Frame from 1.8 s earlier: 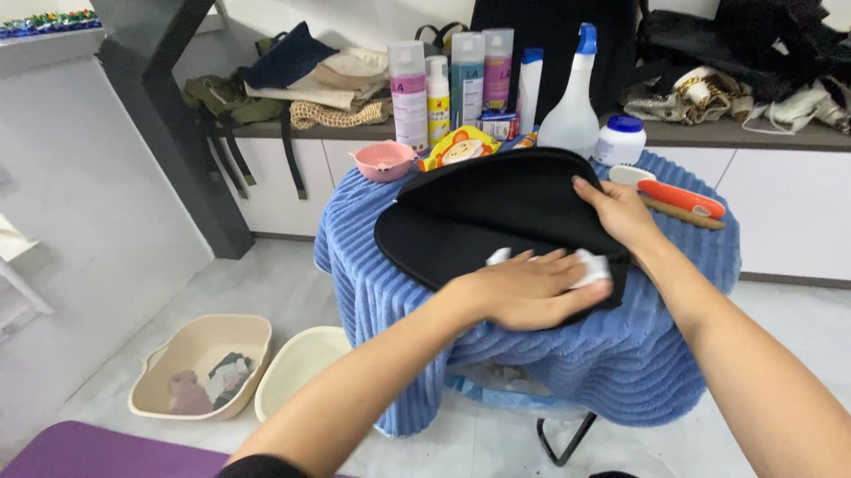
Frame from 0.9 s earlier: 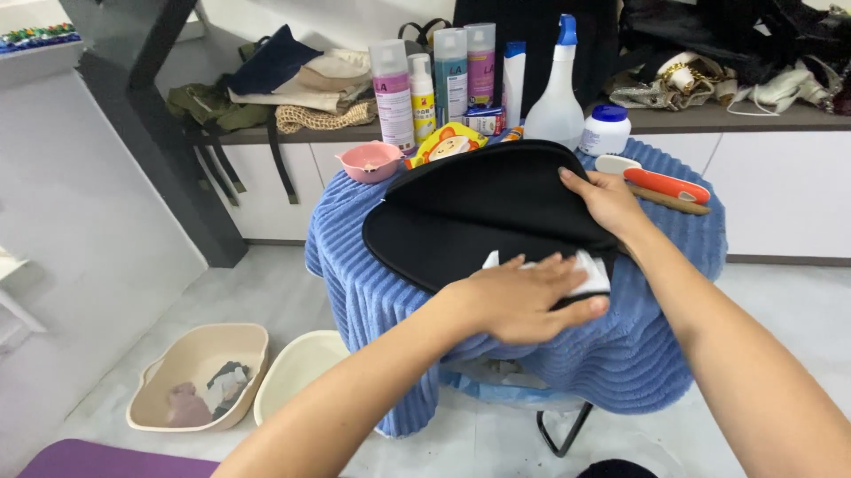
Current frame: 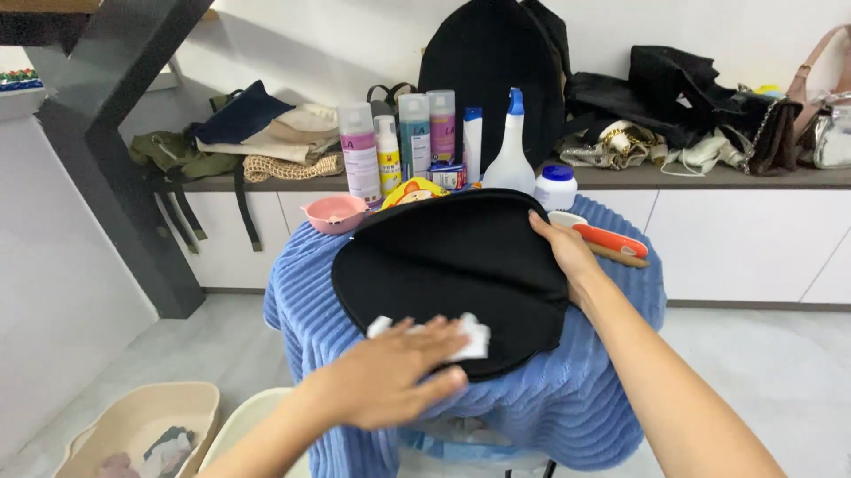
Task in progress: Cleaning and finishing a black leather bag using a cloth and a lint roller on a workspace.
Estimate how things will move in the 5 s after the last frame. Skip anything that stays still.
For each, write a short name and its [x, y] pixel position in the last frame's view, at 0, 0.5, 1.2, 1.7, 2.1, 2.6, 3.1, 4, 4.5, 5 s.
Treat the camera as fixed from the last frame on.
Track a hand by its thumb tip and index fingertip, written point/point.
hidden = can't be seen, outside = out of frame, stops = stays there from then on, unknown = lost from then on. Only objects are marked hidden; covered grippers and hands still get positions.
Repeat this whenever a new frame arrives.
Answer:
white wiping cloth: [441, 335] [472, 288] [468, 285] [494, 295] [432, 286] [411, 297] [416, 308] [328, 290] [322, 290] [324, 285]
left hand: [464, 377]/[470, 335] [546, 302]/[496, 283] [562, 308]/[520, 290] [560, 315]/[537, 288] [479, 307]/[457, 281] [484, 330]/[441, 299] [460, 330]/[450, 311] [385, 304]/[374, 298] [377, 299]/[380, 298] [388, 288]/[378, 279]
right hand: [529, 212]/[519, 229] [523, 212]/[525, 217] [509, 210]/[515, 220] [524, 215]/[517, 226] [523, 214]/[513, 227] [524, 215]/[513, 228] [511, 219]/[510, 228] [520, 221]/[506, 230] [509, 222]/[503, 226] [511, 221]/[505, 225]

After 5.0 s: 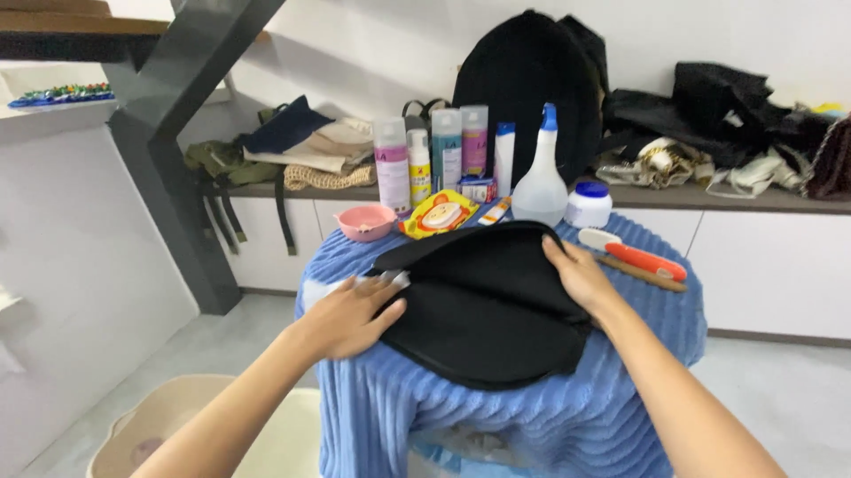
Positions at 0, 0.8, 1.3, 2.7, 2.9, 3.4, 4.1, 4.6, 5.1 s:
white wiping cloth: [348, 288] [394, 337] [470, 359] [419, 270] [394, 273] [380, 282] [417, 284] [474, 331] [404, 284]
left hand: [409, 295]/[401, 287] [406, 340]/[376, 363] [513, 406]/[537, 382] [483, 263]/[465, 288] [470, 251]/[449, 264] [460, 279]/[428, 276] [496, 283]/[483, 297] [512, 325]/[509, 344] [466, 272]/[463, 288]
right hand: [537, 235]/[532, 239] [545, 234]/[535, 239] [546, 235]/[534, 245] [565, 223]/[565, 232] [565, 229]/[567, 237] [563, 227]/[565, 235] [559, 227]/[558, 235] [557, 229]/[559, 236] [551, 232]/[554, 237]

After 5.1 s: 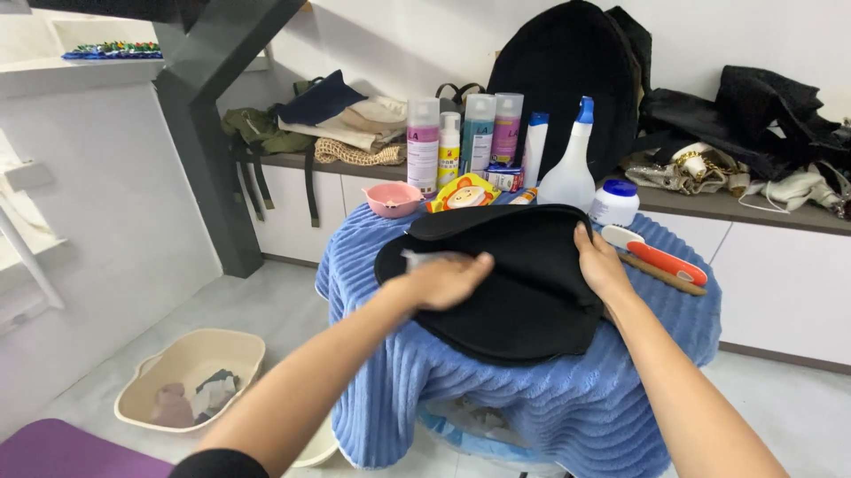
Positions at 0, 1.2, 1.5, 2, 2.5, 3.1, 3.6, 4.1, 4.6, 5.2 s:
white wiping cloth: [428, 260] [409, 296] [402, 308] [399, 316] [401, 334] [429, 376] [460, 423] [439, 293] [413, 266] [444, 259]
left hand: [490, 254]/[483, 270] [410, 297]/[418, 290] [428, 312]/[446, 304] [428, 322]/[435, 302] [439, 322]/[445, 318] [440, 362]/[443, 379] [475, 446]/[511, 375] [477, 330]/[465, 315] [473, 282]/[464, 279] [514, 267]/[494, 255]
right hand: [576, 224]/[577, 231] [572, 224]/[575, 232] [573, 224]/[575, 232] [575, 224]/[576, 235] [576, 224]/[574, 236] [579, 224]/[569, 240] [580, 226]/[570, 239] [576, 226]/[573, 235] [568, 227]/[569, 235] [569, 229]/[561, 238]

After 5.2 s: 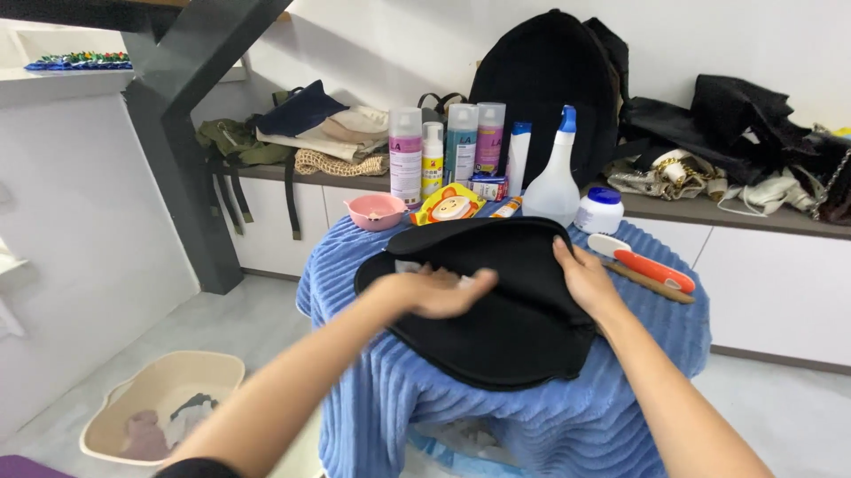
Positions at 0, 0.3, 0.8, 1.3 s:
white wiping cloth: [428, 272] [521, 304] [478, 338] hidden
left hand: [501, 280]/[479, 266] [607, 355]/[555, 309] [487, 357]/[501, 338] [452, 268]/[437, 272]
right hand: [555, 238]/[547, 247] [559, 239]/[558, 245] [596, 229]/[579, 234] [573, 225]/[577, 236]

